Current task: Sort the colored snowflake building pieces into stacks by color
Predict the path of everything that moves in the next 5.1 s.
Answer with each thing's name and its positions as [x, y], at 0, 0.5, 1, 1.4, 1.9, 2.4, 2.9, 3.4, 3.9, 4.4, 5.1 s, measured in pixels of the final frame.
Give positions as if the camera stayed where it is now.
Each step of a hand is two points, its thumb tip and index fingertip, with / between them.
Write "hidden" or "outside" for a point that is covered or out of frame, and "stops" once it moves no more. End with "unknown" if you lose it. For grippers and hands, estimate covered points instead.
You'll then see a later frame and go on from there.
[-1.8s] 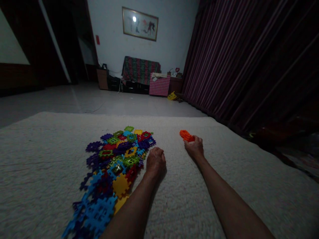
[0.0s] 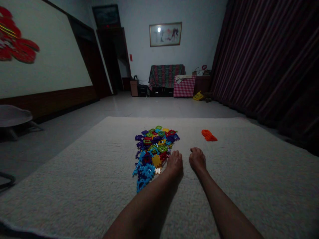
solid yellow snowflake piece: [157, 160] [157, 160] [157, 160] [157, 160] [157, 160] [157, 160] [165, 156] [169, 157] [186, 154] stops
solid yellow snowflake piece: [158, 171] [158, 171] [158, 171] [158, 171] [158, 171] [158, 171] [158, 171] [158, 171] [158, 171] [170, 166] [186, 155]
left hand: [180, 163]/[182, 157] [169, 161]/[171, 156] [162, 156]/[163, 147] [155, 146]/[158, 141] [140, 154]/[143, 151] [149, 156]/[150, 151] [155, 157]/[157, 150] [162, 159]/[164, 156] [160, 159]/[162, 158] stops
right hand: [193, 154]/[190, 150] [192, 154]/[190, 151] [192, 154]/[189, 150] [192, 154]/[189, 151] [180, 157]/[178, 152] [166, 163]/[164, 156] [167, 159]/[168, 152] [170, 155]/[170, 153] [188, 151]/[189, 146] [174, 169]/[173, 169] [190, 154]/[189, 153]

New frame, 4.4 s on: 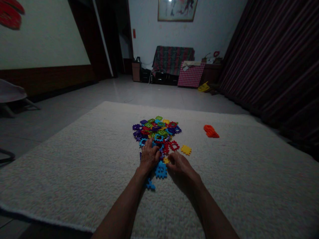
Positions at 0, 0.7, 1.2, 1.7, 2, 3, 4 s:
solid yellow snowflake piece: [166, 161] [184, 150] [185, 148] [193, 147] [193, 147] hidden hidden
yellow cutout snowflake piece: hidden hidden hidden hidden hidden [180, 133] [197, 155]
left hand: [157, 151]/[159, 150] [157, 151]/[159, 150] [156, 151]/[158, 149] [153, 146]/[154, 141] [149, 144]/[151, 140] [150, 147]/[152, 143] [150, 147]/[152, 143]
right hand: [171, 164]/[169, 163] [189, 149]/[188, 148] [185, 150]/[183, 147] [164, 143]/[165, 137] [157, 145]/[157, 141] [183, 133]/[182, 129] [164, 134]/[171, 137]

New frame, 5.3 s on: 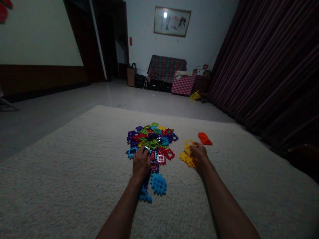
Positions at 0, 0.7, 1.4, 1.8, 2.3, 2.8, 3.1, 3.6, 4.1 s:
yellow snowflake piece: hidden [143, 146] [143, 146] [145, 139] [156, 150] [164, 150] [189, 147] hidden hidden
left hand: [147, 155]/[149, 151] [146, 155]/[147, 155] [144, 155]/[146, 155] [145, 155]/[146, 156] [145, 155]/[146, 151] [145, 153]/[145, 149] [144, 154]/[145, 148] [162, 168]/[164, 162] [163, 181]/[164, 178]
right hand: [190, 146]/[191, 143] [155, 143]/[152, 142] [148, 143]/[148, 144] [150, 138]/[149, 140] [160, 145]/[155, 145] [168, 148]/[164, 148] [193, 146]/[191, 144] [184, 162]/[187, 151] [183, 155]/[186, 149]

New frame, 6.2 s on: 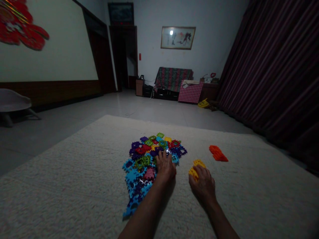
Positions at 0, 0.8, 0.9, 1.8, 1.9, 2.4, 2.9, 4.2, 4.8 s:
yellow snowflake piece: hidden [155, 150] [155, 150] [160, 142] [164, 142] [176, 145] [200, 166] hidden hidden
yellow snowflake piece: hidden hidden hidden hidden hidden hidden hidden [156, 142] [199, 166]
left hand: [172, 163]/[171, 156] [148, 152]/[152, 149] [150, 152]/[153, 150] [151, 151]/[151, 146] [154, 150]/[154, 145] [158, 153]/[161, 149] [150, 152]/[151, 149] [145, 153]/[149, 152] [141, 149]/[142, 147]
right hand: [193, 175]/[193, 168] [161, 151]/[159, 151] [160, 150]/[158, 148] [165, 142]/[162, 141] [170, 143]/[168, 142] [180, 147]/[179, 145] unknown

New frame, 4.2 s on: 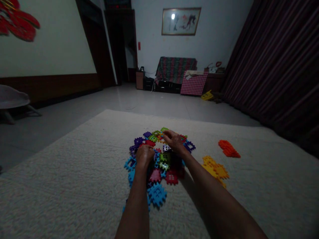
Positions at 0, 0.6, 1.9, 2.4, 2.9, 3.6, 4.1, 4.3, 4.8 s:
yellow snowflake piece: [160, 137] [208, 163] hidden hidden hidden hidden hidden hidden hidden
yellow open-frame snowflake piece: hidden hidden hidden [152, 144] [187, 148] hidden hidden hidden hidden
solid yellow snowflake piece: [173, 134] [173, 134] [173, 134] [173, 134] [173, 134] [173, 134] [172, 133] [173, 127] [210, 164]
left hand: [149, 150]/[153, 149] [144, 146]/[146, 143] [140, 148]/[139, 144] [141, 149]/[139, 144] [153, 144]/[153, 139] [159, 150]/[160, 147] [159, 150]/[160, 147] [159, 150]/[160, 147] [175, 153]/[178, 148]
right hand: [164, 136]/[161, 134] [214, 159]/[208, 153] unknown

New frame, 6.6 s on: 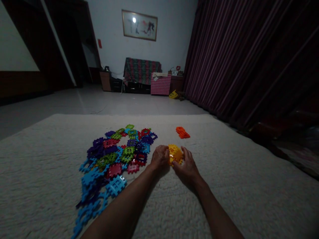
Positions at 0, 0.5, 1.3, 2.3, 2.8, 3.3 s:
solid yellow snowflake piece: [177, 155] [178, 153] [191, 146] stops
right hand: [174, 160]/[180, 146] [177, 157]/[179, 148] [190, 148]/[193, 142] [192, 146]/[192, 143] [170, 156]/[170, 149] [175, 151]/[175, 146]

